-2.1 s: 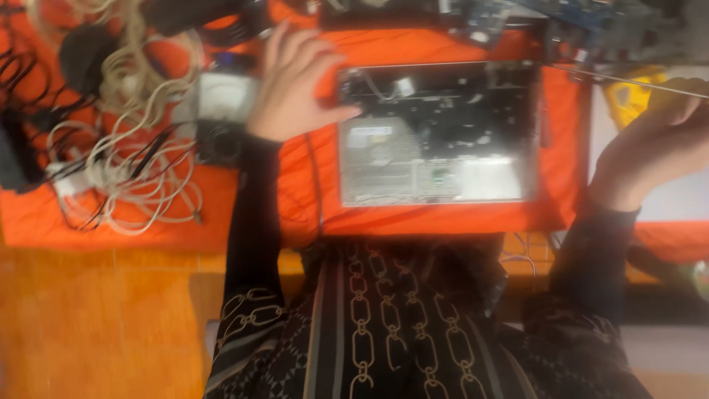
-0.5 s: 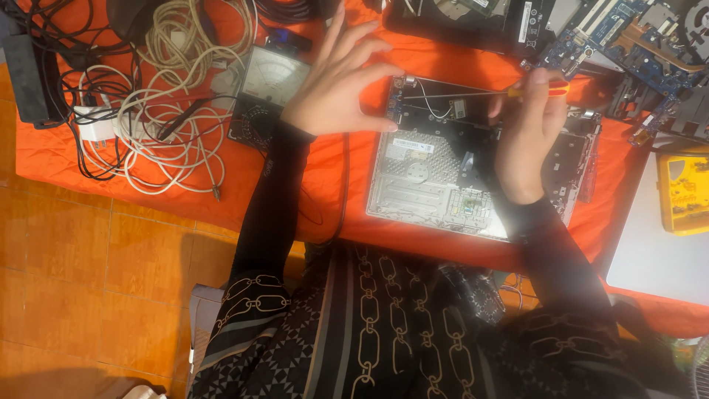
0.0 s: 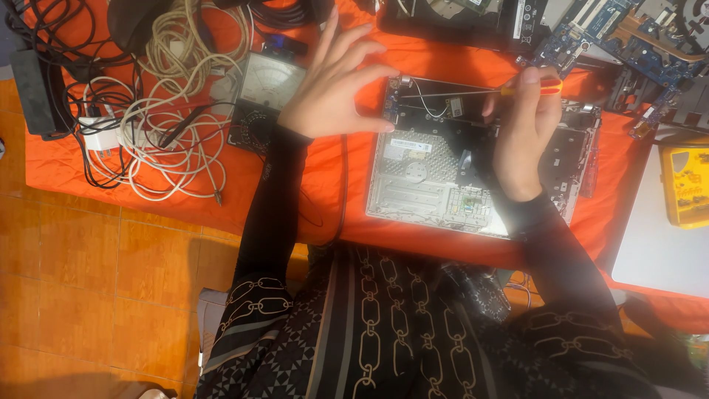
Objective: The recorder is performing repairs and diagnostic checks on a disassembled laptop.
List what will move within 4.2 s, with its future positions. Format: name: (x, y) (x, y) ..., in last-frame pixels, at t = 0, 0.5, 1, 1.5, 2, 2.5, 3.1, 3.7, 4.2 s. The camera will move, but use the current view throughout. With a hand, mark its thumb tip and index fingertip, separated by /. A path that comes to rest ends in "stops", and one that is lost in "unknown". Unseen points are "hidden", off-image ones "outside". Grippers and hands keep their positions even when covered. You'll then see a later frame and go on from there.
red and yellow screwdriver: (505, 91) (500, 95) (502, 95) (502, 93) (503, 93) (500, 93) (500, 95) (497, 100) (481, 119)
right hand: (533, 74)/(518, 88) (526, 79)/(512, 92) (527, 79)/(513, 92) (527, 78)/(517, 90) (527, 77)/(514, 92) (527, 78)/(516, 90) (523, 80)/(512, 92) (519, 86)/(509, 99) (495, 118)/(497, 118)

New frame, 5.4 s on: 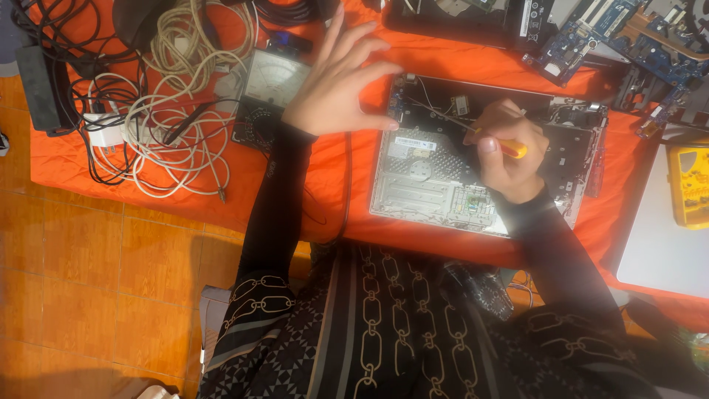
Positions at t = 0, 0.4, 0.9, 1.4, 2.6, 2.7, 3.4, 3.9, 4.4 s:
red and yellow screwdriver: (479, 132) (475, 136) (472, 138) (473, 137) (485, 118) (485, 117) stops
left hand: (390, 126)/(395, 73) (390, 126)/(395, 74) (391, 125)/(396, 74) (390, 126)/(395, 75) (391, 125)/(395, 74) (391, 125)/(395, 73) (391, 129)/(390, 91) (391, 129)/(393, 85) (391, 129)/(390, 95)
right hand: (483, 136)/(485, 132) (476, 142)/(479, 141) (474, 146)/(477, 145) (478, 141)/(479, 143) (502, 114)/(501, 114) (502, 113)/(502, 118) stops

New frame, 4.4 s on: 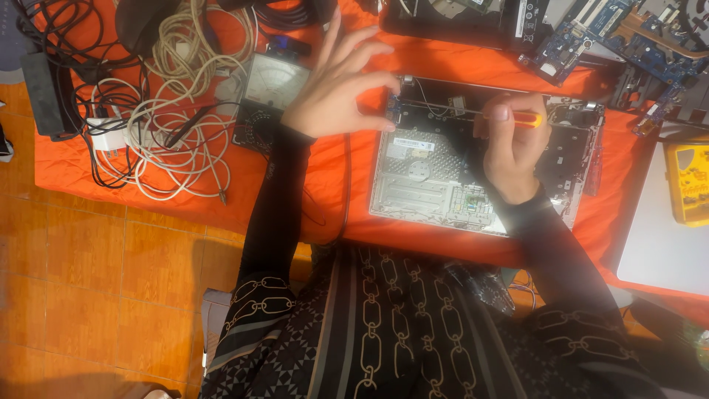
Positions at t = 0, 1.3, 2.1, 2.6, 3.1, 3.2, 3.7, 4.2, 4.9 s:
red and yellow screwdriver: (483, 113) (554, 59) (449, 38) (441, 30) (440, 25) (440, 24) (438, 31) (419, 49) (433, 60)
left hand: (389, 131)/(387, 98) (398, 127)/(394, 70) (391, 131)/(395, 77) (395, 128)/(394, 75) (394, 127)/(393, 73) (393, 127)/(394, 73) (393, 127)/(397, 72) (399, 126)/(400, 73) (413, 75)/(412, 44)
right hand: (500, 109)/(497, 113) (524, 67)/(534, 62) (463, 25)/outside (443, 18)/(463, 1) (438, 24)/outside (437, 23)/outside (431, 47)/(428, 13) (409, 57)/(399, 31) (430, 66)/(412, 37)

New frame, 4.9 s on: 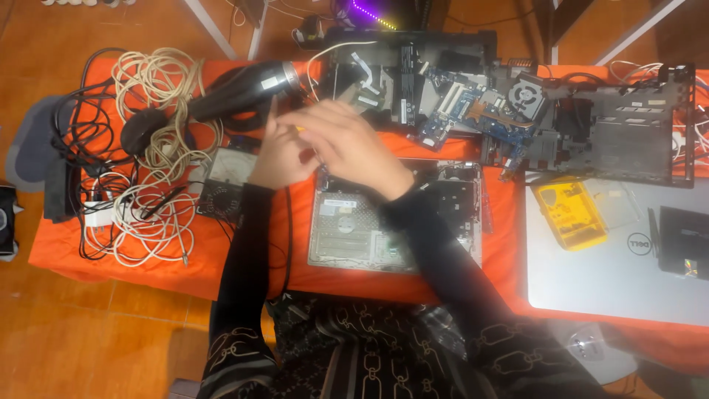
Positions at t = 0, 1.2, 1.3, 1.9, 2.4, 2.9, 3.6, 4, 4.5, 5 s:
left hand: (326, 153)/(322, 134) (321, 155)/(323, 142) (321, 155)/(324, 142) (320, 162)/(314, 152) (321, 163)/(315, 150) (315, 164)/(312, 151) (315, 170)/(309, 149) (316, 179)/(316, 153) (316, 182)/(318, 158) (320, 178)/(322, 152)
right hand: (303, 135)/(285, 120) (301, 139)/(282, 120) (295, 144)/(283, 124) (314, 137)/(299, 119) (310, 136)/(293, 118) (309, 139)/(286, 121) (307, 140)/(294, 123) (306, 135)/(291, 119) (306, 137)/(295, 119) (308, 134)/(292, 106)

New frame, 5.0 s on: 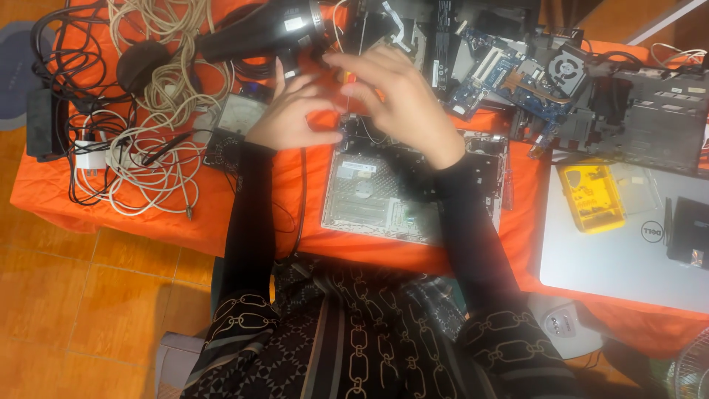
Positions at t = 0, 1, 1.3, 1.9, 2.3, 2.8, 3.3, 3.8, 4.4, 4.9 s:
red and yellow screwdriver: (350, 82) (347, 91) (348, 89) (455, 146) (535, 189) (627, 238) (602, 248) (558, 217) (522, 220) (520, 218)
blue laptop motherboard with fan: (518, 80) (518, 80) (518, 80) (518, 80) (518, 80) (518, 80) (518, 80) (518, 80) (518, 80) (534, 91)
left hand: (339, 144)/(341, 115) (337, 154)/(335, 121) (342, 152)/(338, 119) (348, 150)/(342, 120) (353, 155)/(348, 117) (358, 158)/(354, 116) (357, 162)/(353, 116) (379, 205)/(374, 172) (397, 226)/(399, 209) (397, 232)/(400, 214)
right hand: (343, 91)/(330, 56) (338, 97)/(330, 73) (340, 96)/(330, 67) unknown

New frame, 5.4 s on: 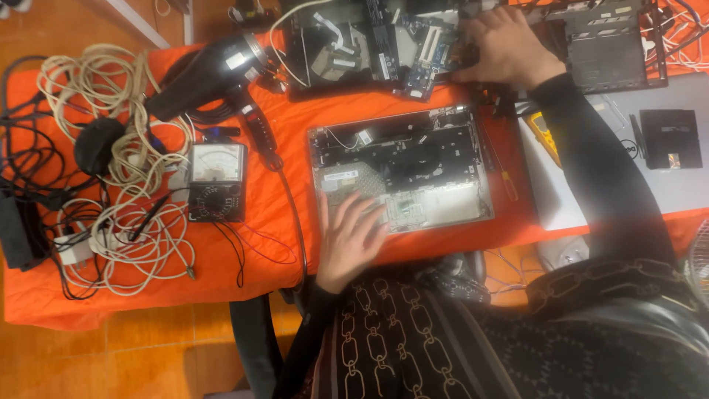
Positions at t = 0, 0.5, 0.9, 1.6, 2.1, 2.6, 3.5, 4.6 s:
blue laptop motherboard with fan: (454, 50) (515, 19) outside outside outside (605, 42) (447, 137) (432, 242)
left hand: (385, 225)/(382, 206) (384, 261)/(386, 257) (332, 301)/(324, 275) (357, 299)/(349, 279) (311, 305)/(308, 288) (338, 304)/(345, 295) (387, 229)/(390, 213) (379, 242)/(400, 231)
right hand: (458, 79)/(465, 24) (494, 66)/outside (538, 64)/outside (580, 90)/(619, 10) (581, 110)/(656, 36) (520, 136)/(597, 81) (446, 175)/(455, 135) (455, 260)/(427, 191)

